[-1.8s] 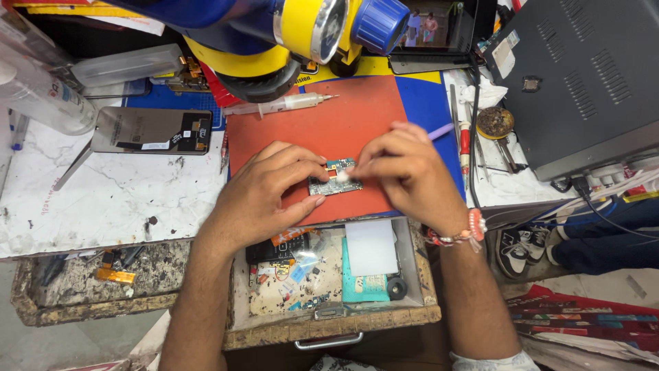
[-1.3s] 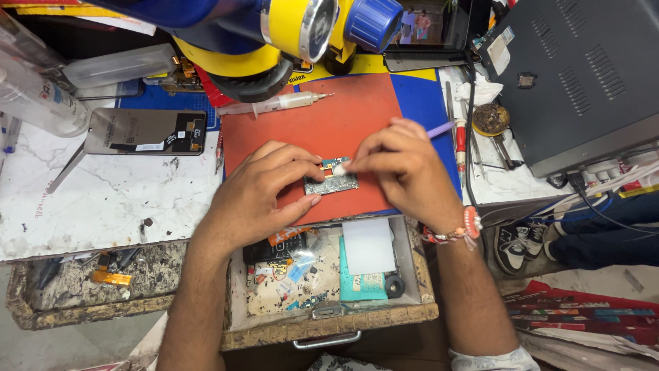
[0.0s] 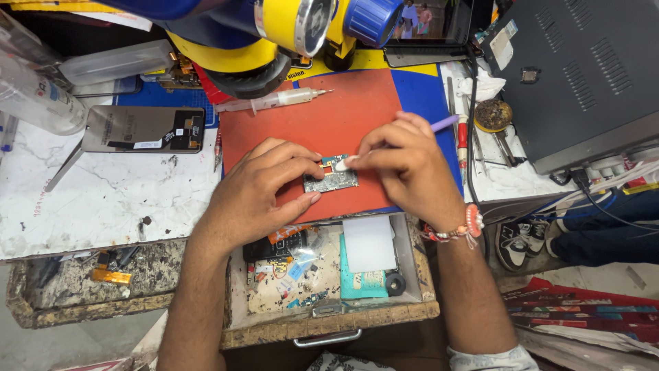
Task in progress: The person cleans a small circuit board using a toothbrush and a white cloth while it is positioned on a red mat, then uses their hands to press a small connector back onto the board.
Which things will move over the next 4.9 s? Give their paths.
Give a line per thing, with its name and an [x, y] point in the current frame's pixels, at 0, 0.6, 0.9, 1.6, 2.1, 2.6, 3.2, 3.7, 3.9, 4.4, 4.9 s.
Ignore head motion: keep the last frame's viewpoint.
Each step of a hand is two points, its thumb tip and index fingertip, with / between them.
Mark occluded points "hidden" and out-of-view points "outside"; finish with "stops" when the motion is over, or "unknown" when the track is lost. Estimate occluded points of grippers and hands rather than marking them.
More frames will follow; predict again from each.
purple and white toothbrush: [397, 143] [389, 150] [394, 145] [394, 146] [395, 144] [396, 145] [386, 153] [393, 146] stops
right hand: [376, 160]/[354, 165] [364, 172]/[347, 180] [371, 161]/[352, 165] [373, 163]/[350, 168] [377, 162]/[349, 169] [375, 162]/[350, 166] [364, 177]/[344, 187] [371, 164]/[346, 173] [365, 173]/[346, 181] [369, 167]/[347, 176] [368, 162]/[346, 173]

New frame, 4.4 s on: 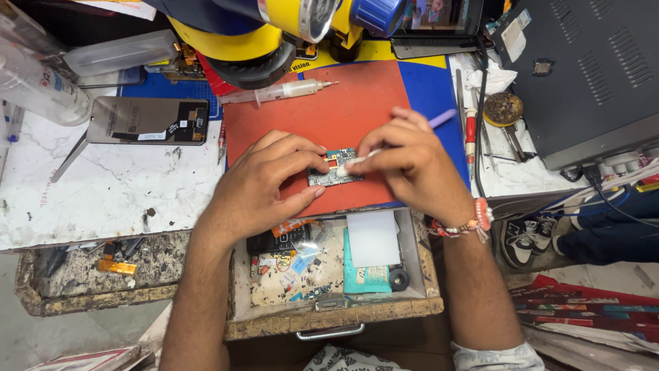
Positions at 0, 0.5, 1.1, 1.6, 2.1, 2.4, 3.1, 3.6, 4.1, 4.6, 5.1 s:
right hand: [373, 161]/[350, 170] [372, 156]/[350, 167] [369, 165]/[349, 174] [366, 173]/[347, 178] [368, 168]/[349, 179] [379, 153]/[353, 159] stops

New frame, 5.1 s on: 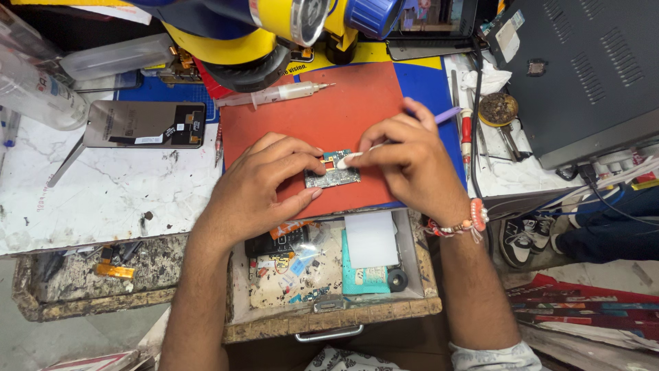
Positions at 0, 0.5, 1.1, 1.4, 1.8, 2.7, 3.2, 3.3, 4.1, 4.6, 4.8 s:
purple and white toothbrush: [398, 138] [391, 146] [400, 139] [398, 142] [393, 149] [401, 166] [399, 156] [400, 156] [401, 175] [403, 166] [405, 166]
left hand: [317, 195]/[320, 172] [317, 196]/[319, 174] [318, 196]/[319, 173] [318, 196]/[319, 175] [324, 201]/[320, 167] [321, 198]/[322, 165] [320, 211]/[331, 162] [310, 215]/[335, 162] [307, 210]/[353, 154] stops
right hand: [374, 156]/[353, 164] [371, 168]/[349, 180] [382, 156]/[353, 163] [374, 163]/[349, 170] [370, 170]/[349, 169] [389, 184]/[353, 169] [398, 178]/[352, 162] [397, 177]/[352, 160] [379, 191]/[354, 167] [378, 177]/[350, 167] [377, 185]/[347, 171]

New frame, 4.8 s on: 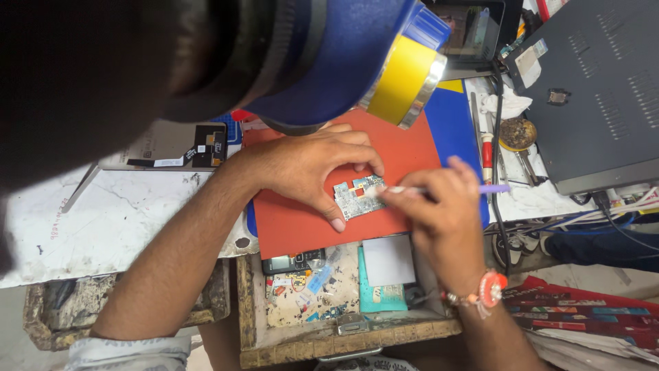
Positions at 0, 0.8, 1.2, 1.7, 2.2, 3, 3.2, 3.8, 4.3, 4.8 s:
purple and white toothbrush: [438, 191] [421, 205] [440, 190] [428, 190] [421, 193] [423, 200] [422, 201] [421, 204] [435, 202] [438, 195]
right hand: [406, 207]/[377, 194] [400, 222]/[368, 211] [411, 203]/[385, 193] [400, 203]/[374, 201] [398, 208]/[368, 206] [398, 215]/[369, 209] [397, 209]/[370, 204] [398, 222]/[367, 210] [404, 212]/[375, 200] [405, 203]/[382, 190]

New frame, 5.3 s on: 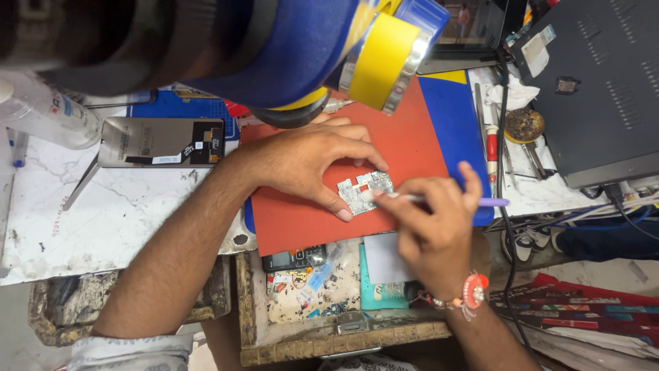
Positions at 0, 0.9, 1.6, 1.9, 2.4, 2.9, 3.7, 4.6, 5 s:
purple and white toothbrush: [435, 199] [445, 198] [439, 197] [431, 200] [445, 198] [450, 197] [439, 199] [447, 195] [441, 201]
right hand: [405, 209]/[377, 199] [410, 208]/[385, 192] [411, 209]/[380, 197] [404, 216]/[375, 208] [409, 208]/[383, 195] [415, 197]/[388, 189] [411, 212]/[379, 195] [413, 200]/[388, 190] [408, 206]/[380, 195]

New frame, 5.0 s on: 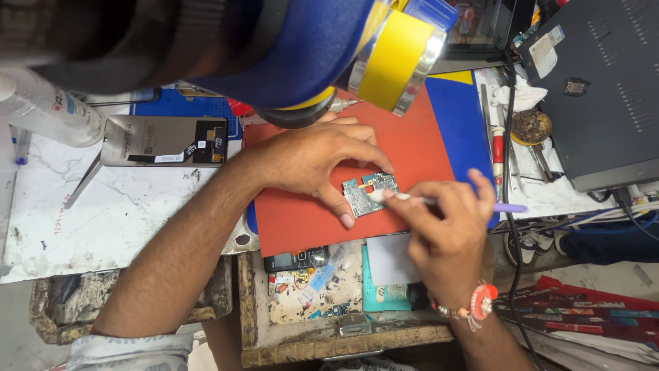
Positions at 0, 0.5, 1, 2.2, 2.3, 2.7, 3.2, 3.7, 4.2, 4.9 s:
purple and white toothbrush: [448, 202] [453, 198] [434, 203] [446, 199] [455, 198] [444, 198] [424, 206] [435, 191] [459, 217] [413, 247]
left hand: [343, 231]/[386, 170] [345, 231]/[385, 171] [343, 233]/[385, 172] [345, 231]/[386, 169] [343, 231]/[384, 169] [337, 218]/[388, 170] [339, 232]/[378, 172] [343, 228]/[380, 170] [345, 224]/[373, 167] [344, 224]/[378, 170]
right hand: [413, 207]/[386, 195] [419, 205]/[394, 189] [409, 216]/[378, 205] [416, 208]/[387, 193] [418, 200]/[393, 187] [416, 213]/[386, 198] [392, 215]/[364, 203] [429, 212]/[407, 184] [427, 202]/[439, 189] [396, 264]/[391, 226]

